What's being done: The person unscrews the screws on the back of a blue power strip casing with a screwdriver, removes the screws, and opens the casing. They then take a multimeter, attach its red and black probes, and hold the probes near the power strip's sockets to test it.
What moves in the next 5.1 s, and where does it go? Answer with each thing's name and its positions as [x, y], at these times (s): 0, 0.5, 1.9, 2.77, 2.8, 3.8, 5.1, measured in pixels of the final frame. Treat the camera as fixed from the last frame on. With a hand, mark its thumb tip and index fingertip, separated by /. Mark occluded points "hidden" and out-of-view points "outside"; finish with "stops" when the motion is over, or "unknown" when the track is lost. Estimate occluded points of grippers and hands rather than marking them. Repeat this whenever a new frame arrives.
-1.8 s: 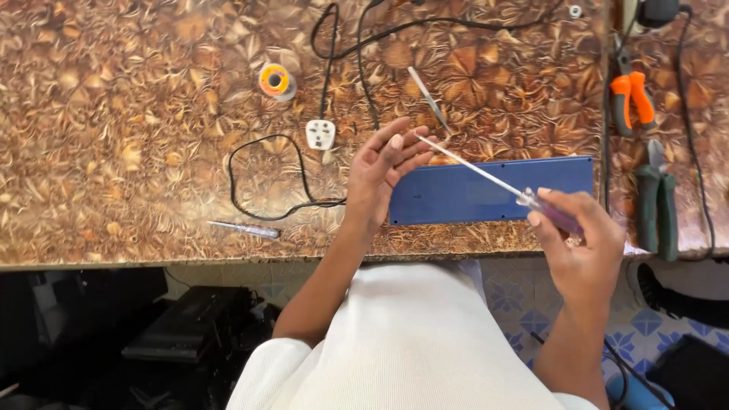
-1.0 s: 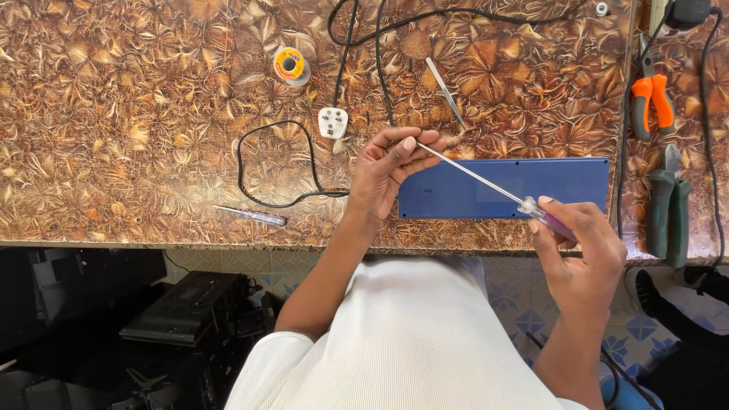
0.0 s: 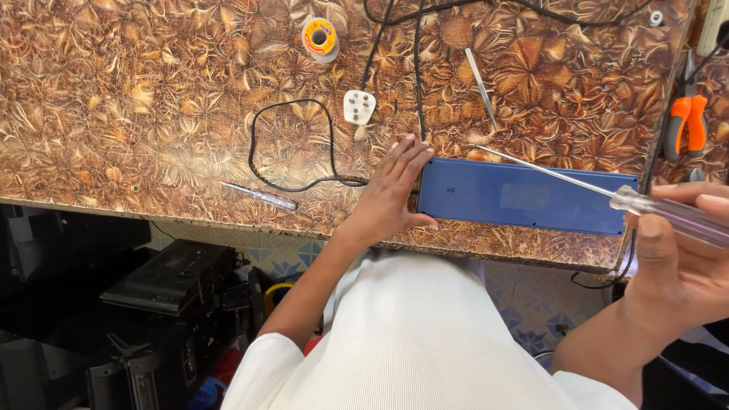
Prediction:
long screwdriver with clear purple handle: [624, 200] [516, 179] [431, 163] [421, 182] [423, 183] hidden hidden
blue and yellow power strip: [526, 197] [509, 194] [585, 192] [567, 196] [568, 194] [556, 195] [560, 201]
left hand: [437, 232]/[428, 150] [435, 226]/[427, 150] [434, 226]/[423, 148] [430, 200]/[422, 145] [430, 200]/[421, 145] [424, 192]/[423, 149] [435, 213]/[425, 143]
right hand: [638, 220]/[684, 211] [526, 190]/[556, 170] [469, 210]/[446, 176] [447, 208]/[416, 171] [449, 201]/[425, 163] [443, 205]/[419, 160] [446, 222]/[408, 181]

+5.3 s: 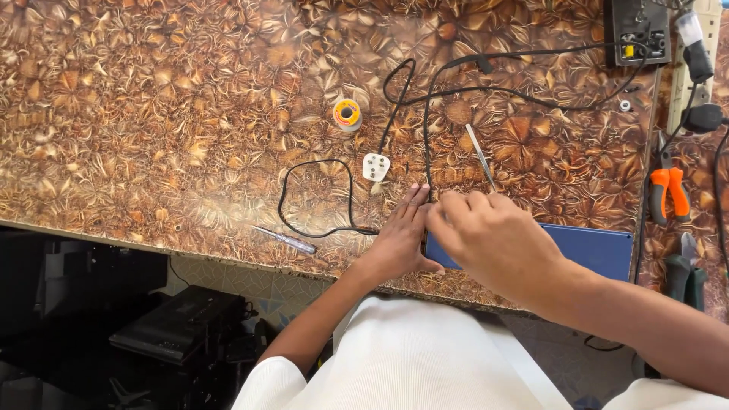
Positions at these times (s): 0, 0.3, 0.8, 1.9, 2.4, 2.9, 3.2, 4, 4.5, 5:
long screwdriver with clear purple handle: hidden hidden hidden [639, 277] [632, 276] [638, 290] [640, 318] [596, 309] [620, 295] [691, 310]
blue and yellow power strip: [569, 251] [565, 246] hidden [542, 240] [544, 241] [552, 248] [541, 255] [456, 243] [513, 255] [512, 246]
left hand: [440, 271]/[431, 201] [438, 272]/[430, 196] [429, 257]/[438, 213] [524, 280]/[549, 209] [531, 273]/[560, 208] [537, 283]/[577, 218] [551, 275]/[547, 224] [585, 284]/[552, 249] [609, 245]/[575, 226] [608, 232]/[573, 213]
right hand: [460, 246]/[441, 213] [448, 242]/[435, 214] [431, 226]/[422, 200] [621, 264]/[623, 255] [613, 261]/[614, 255] [627, 275]/[612, 263] [617, 301]/[612, 281] [572, 298]/[574, 276] [611, 272]/[604, 262] outside

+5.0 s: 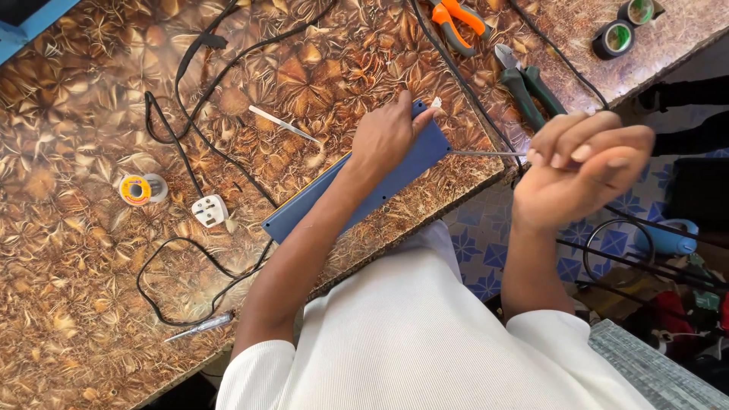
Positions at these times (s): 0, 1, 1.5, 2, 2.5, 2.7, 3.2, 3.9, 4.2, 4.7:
long screwdriver with clear purple handle: [507, 154] [471, 157] [479, 153] [468, 153] [482, 169] [474, 152] [478, 152] [515, 159] [478, 157] [482, 161]
right hand: [625, 163]/[590, 154] [504, 196]/[482, 160] [509, 181]/[517, 145] [509, 171]/[522, 142] [493, 198]/[483, 174] [489, 179]/[500, 155] [498, 184]/[479, 150] [511, 178]/[497, 160] [509, 174]/[492, 150] [503, 172]/[498, 143]

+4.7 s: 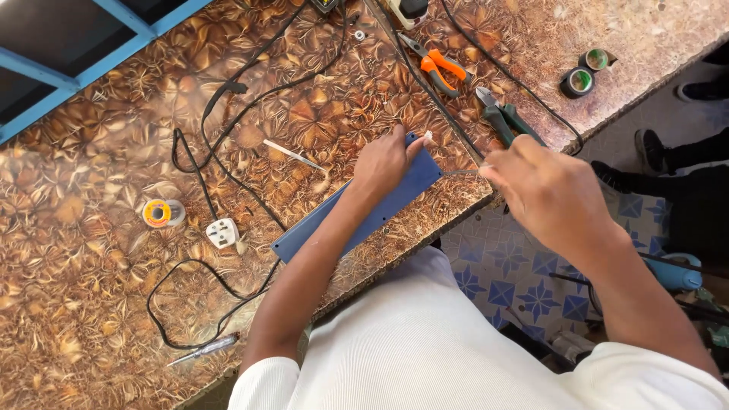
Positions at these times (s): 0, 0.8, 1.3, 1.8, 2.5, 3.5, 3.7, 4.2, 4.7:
long screwdriver with clear purple handle: [469, 174] hidden hidden hidden [490, 174] hidden hidden [528, 194] [522, 210]
left hand: [423, 141]/[400, 141] [421, 138]/[395, 139] [420, 137]/[393, 141] [421, 137]/[392, 144] [421, 137]/[393, 144] [420, 137]/[393, 140] [422, 139]/[398, 137] [414, 126]/[396, 128] [365, 67]/[372, 57]
right hand: [488, 182]/[482, 158] [487, 186]/[475, 159] [487, 185]/[478, 159] [486, 191]/[470, 165] [490, 193]/[473, 171] [476, 186]/[477, 158] [479, 180]/[486, 145] [547, 189]/[569, 176] [542, 206]/[559, 192]

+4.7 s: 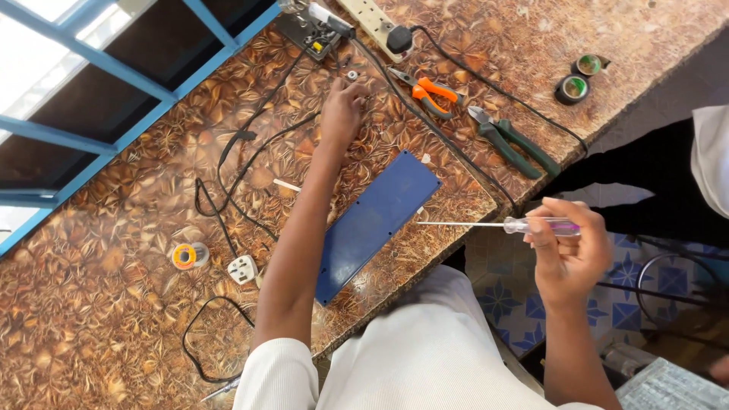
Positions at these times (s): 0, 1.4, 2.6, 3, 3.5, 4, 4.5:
long screwdriver with clear purple handle: [514, 225] [524, 205] [461, 208] [475, 179] [368, 180] [353, 179] [349, 189]
left hand: [359, 101]/[365, 92] [370, 139]/[370, 132] [336, 217]/[344, 210] [371, 251]/[332, 205] [388, 255]/[343, 206] stops
right hand: [532, 220]/[548, 205] [552, 219]/[554, 212] [489, 208]/[504, 198] [506, 176]/[515, 158] [378, 182]/[384, 151] [359, 180]/[359, 156] [367, 203]/[366, 181]

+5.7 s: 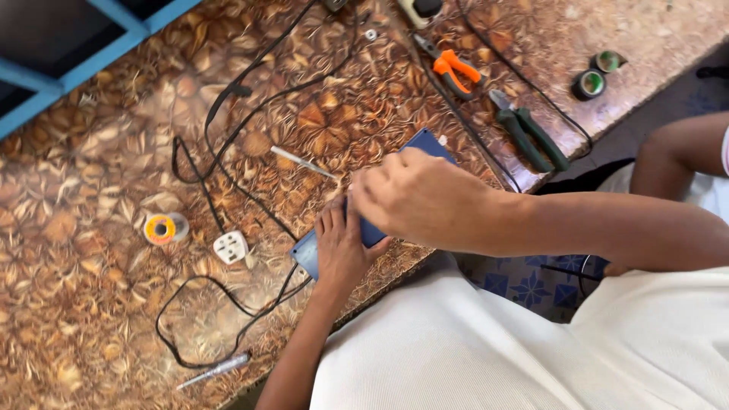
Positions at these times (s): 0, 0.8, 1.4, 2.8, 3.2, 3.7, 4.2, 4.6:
long screwdriver with clear purple handle: hidden hidden hidden hidden hidden hidden [437, 179] [523, 184]
blue and yellow power strip: [369, 228] [415, 162] [411, 161] [415, 158] [413, 152] [370, 218] [371, 211] [384, 200]
left hand: [389, 240]/[348, 190] [383, 237]/[359, 194] [381, 238]/[350, 200] [384, 238]/[348, 195] [383, 238]/[344, 195] [385, 239]/[346, 191] [392, 237]/[347, 188] [382, 208]/[342, 202]
right hand: [381, 212]/[348, 181] [367, 197]/[352, 175] [363, 199]/[355, 182] [378, 216]/[343, 194] [386, 210]/[359, 191] [383, 188]/[376, 169] [413, 186]/[417, 154] [503, 176]/[495, 157]

